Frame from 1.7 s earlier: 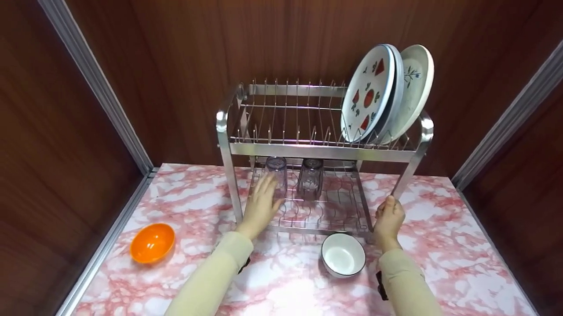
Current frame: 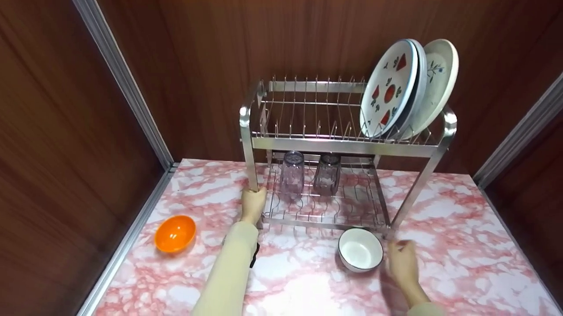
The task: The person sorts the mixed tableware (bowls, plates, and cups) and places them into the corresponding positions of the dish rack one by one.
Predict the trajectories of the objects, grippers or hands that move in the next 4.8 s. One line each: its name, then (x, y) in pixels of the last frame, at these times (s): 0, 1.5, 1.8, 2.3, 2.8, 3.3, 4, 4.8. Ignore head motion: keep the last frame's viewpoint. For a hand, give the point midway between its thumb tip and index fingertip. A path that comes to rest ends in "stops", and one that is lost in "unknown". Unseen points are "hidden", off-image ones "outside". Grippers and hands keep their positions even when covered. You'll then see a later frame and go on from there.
white ribbed bowl with dark rim: (361, 250) (313, 231) (298, 204) (292, 191) (288, 187) (280, 188) stops
right hand: (395, 238) (332, 232) (316, 202) (299, 191) (290, 190) (284, 193) (281, 195) (285, 198)

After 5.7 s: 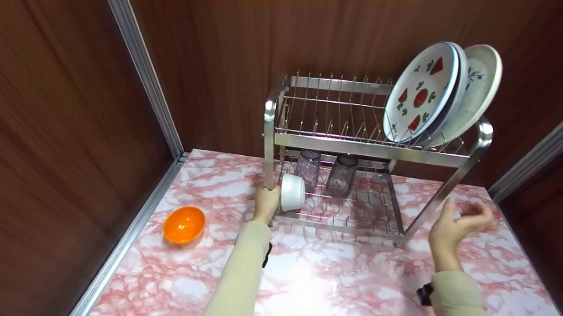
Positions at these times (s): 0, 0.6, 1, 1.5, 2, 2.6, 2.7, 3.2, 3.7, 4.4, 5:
orange bowl: (185, 226) (185, 226) (185, 226) (185, 226) (183, 228) (228, 235) (239, 235) (276, 234) (312, 247) (334, 243) (335, 210)
left hand: (282, 187) (282, 185) (263, 210) (195, 229) (179, 236) (222, 241) (231, 240) (265, 237) (300, 246) (279, 208) (282, 168)

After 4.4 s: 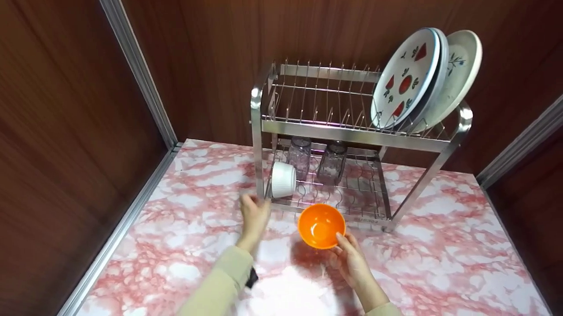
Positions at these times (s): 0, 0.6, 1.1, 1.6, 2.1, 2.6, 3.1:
orange bowl: (321, 226) (323, 195) (308, 180) (299, 179) (294, 178) stops
left hand: (269, 194) (271, 156) stops
right hand: (342, 229) (341, 197) (317, 177) (302, 177) (297, 177) (296, 179) (295, 181)

